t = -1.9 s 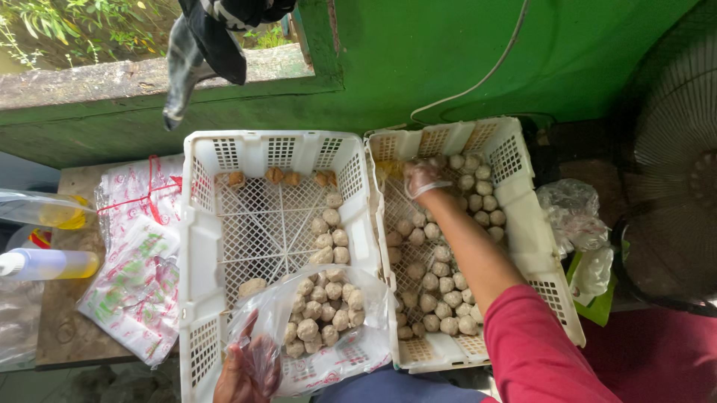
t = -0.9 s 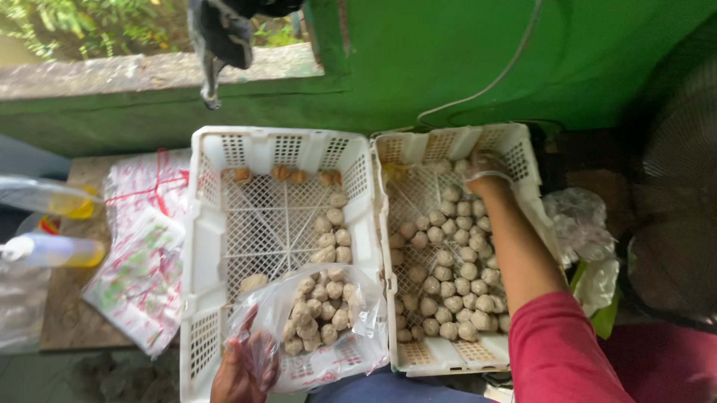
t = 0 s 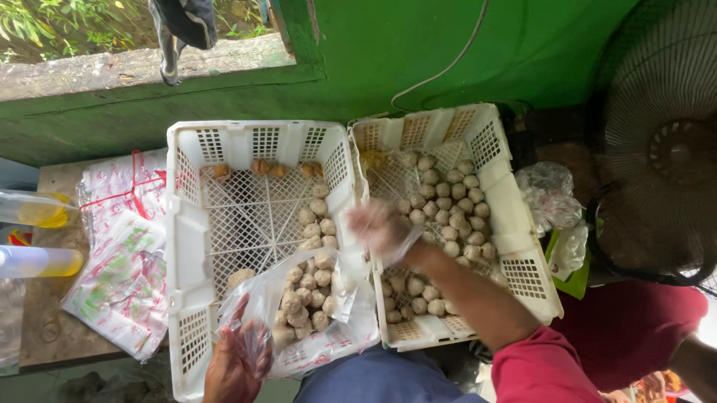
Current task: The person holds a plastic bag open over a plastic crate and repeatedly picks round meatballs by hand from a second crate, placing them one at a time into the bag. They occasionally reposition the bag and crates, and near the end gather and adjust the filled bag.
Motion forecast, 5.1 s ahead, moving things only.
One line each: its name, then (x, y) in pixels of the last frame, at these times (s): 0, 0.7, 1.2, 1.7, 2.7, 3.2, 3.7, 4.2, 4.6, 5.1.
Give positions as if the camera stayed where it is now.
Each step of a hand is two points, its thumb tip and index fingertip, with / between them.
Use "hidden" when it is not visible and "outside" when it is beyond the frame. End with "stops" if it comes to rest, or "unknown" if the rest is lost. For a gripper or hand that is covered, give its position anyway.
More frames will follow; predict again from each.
round meatball: hidden hidden hidden hidden hidden hidden (452, 233) (330, 294) hidden hidden
left hand: (221, 327)/(246, 297) (226, 326)/(253, 296) (224, 329)/(247, 298) (231, 322)/(256, 291) (224, 327)/(252, 296) (219, 330)/(247, 297) (230, 320)/(256, 289) stops
right hand: (354, 223)/(348, 218) (385, 215)/(379, 207) (395, 171)/(393, 162) (431, 160)/(430, 157) (449, 214)/(451, 207) (317, 327)/(302, 302) (443, 227)/(443, 219) (344, 310)/(331, 286) (446, 211)/(447, 205) (446, 201)/(447, 197)

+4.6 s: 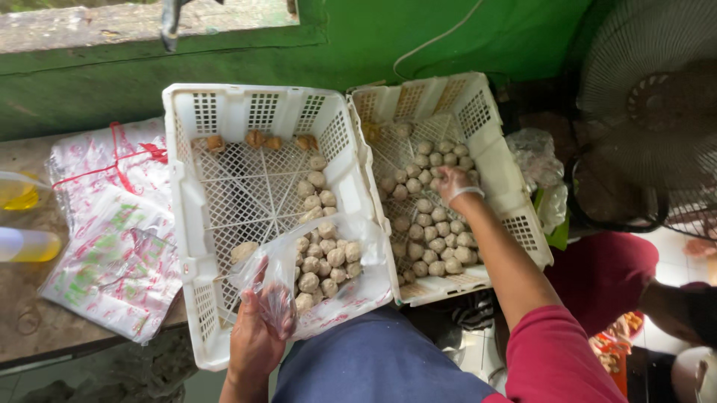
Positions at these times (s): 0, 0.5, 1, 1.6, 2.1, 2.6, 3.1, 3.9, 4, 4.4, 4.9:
round meatball: hidden (450, 180) (343, 277) (326, 254) hidden hidden hidden hidden hidden hidden hidden
left hand: (242, 291)/(264, 260) (244, 289)/(265, 256) (249, 283)/(270, 251) (252, 285)/(274, 255) (243, 290)/(264, 260) (238, 291)/(258, 261) (235, 293)/(257, 260) (235, 293)/(256, 261) (238, 291)/(259, 259) (246, 285)/(267, 252) (252, 282)/(276, 250)
right hand: (435, 181)/(436, 176) (439, 169)/(439, 166) (338, 279)/(328, 276) (319, 256)/(314, 243) (457, 211)/(457, 205) (461, 208)/(461, 196) (333, 301)/(319, 278) (455, 196)/(453, 187) (455, 190)/(456, 183) (457, 191)/(460, 188) (424, 248)/(430, 242)

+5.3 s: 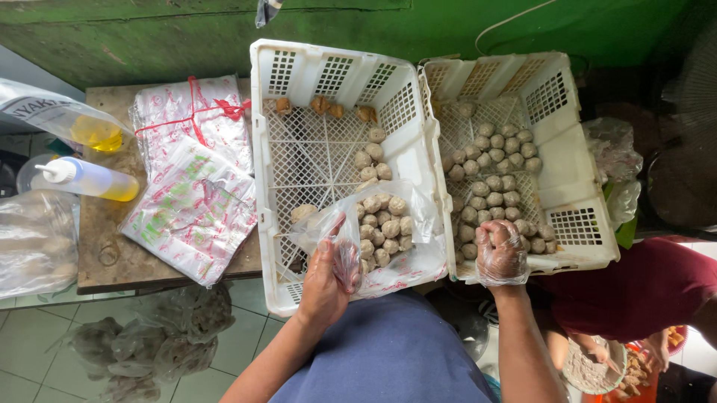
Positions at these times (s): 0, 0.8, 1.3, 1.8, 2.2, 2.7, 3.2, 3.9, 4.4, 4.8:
clear plastic bag: (366, 235) (361, 239) (354, 248) stops
round meatball: hidden hidden (504, 190) (405, 247) hidden hidden hidden hidden hidden hidden
left hand: (323, 240)/(343, 216) (309, 250)/(326, 226) (293, 261)/(307, 238) (298, 256)/(313, 232) (298, 254)/(312, 231) (295, 256)/(311, 234) stops
right hand: (478, 231)/(483, 227) (372, 263)/(364, 246) (501, 188)/(497, 177) (415, 261)/(402, 233) (487, 154)/(485, 149) (440, 145)/(437, 141) (436, 164)/(431, 159) (447, 166)/(434, 162) (431, 149)/(425, 140) (434, 164)/(436, 162)

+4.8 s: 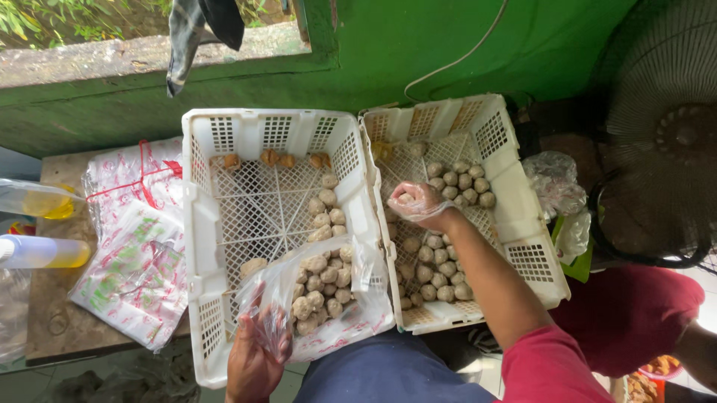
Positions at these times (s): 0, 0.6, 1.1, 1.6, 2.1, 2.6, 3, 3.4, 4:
right hand: (390, 203)/(394, 200) (413, 167)/(420, 159) (369, 198)/(363, 195) (402, 178)/(399, 171) (385, 227)/(377, 221) (440, 196)/(441, 192) (393, 240)/(382, 228) (426, 209)/(425, 197) (407, 230)/(398, 216)

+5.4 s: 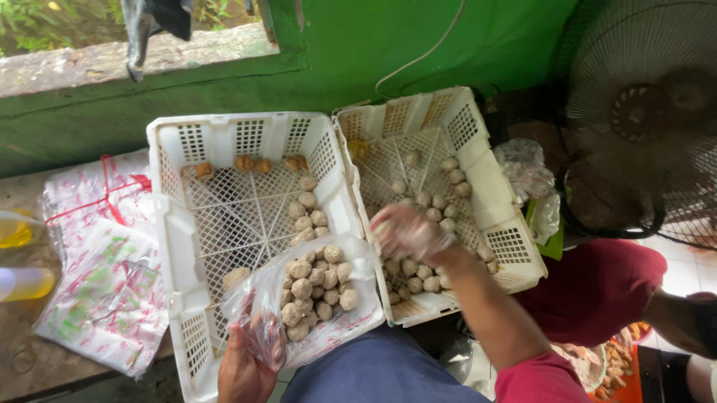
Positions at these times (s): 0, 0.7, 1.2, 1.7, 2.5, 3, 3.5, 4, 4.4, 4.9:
clear plastic bag: (300, 298) (292, 303) (287, 309) (287, 301) (299, 294) (291, 303) stops
round meatball: hidden hidden (434, 211) (308, 299) hidden hidden hidden hidden hidden hidden
left hand: (228, 324)/(250, 293) (219, 336)/(242, 302) (209, 343)/(232, 308) (219, 328)/(242, 293) (225, 319)/(248, 286) (212, 331)/(236, 296) (216, 330)/(238, 296) stops
right hand: (384, 237)/(374, 229) (425, 174)/(429, 150) (430, 218)/(423, 213) (319, 318)/(303, 288) (461, 267)/(446, 238) (452, 251)/(441, 246) (386, 275)/(380, 268) (440, 193)/(439, 185) (433, 206)/(435, 202) (395, 204)/(391, 199)

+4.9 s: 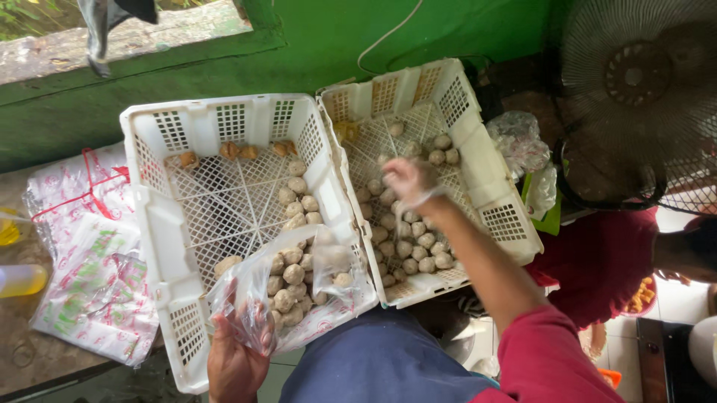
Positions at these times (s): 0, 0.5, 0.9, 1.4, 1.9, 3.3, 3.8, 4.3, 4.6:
round meatball: hidden hidden hidden hidden hidden hidden hidden (323, 289) (309, 262)
right hand: (388, 184)/(384, 179) (407, 183)/(405, 169) (342, 238)/(337, 232) (406, 190)/(402, 181) (439, 199)/(438, 194) (348, 268)/(330, 248) (396, 250)/(385, 250) (316, 296)/(310, 288) (309, 277)/(300, 261)

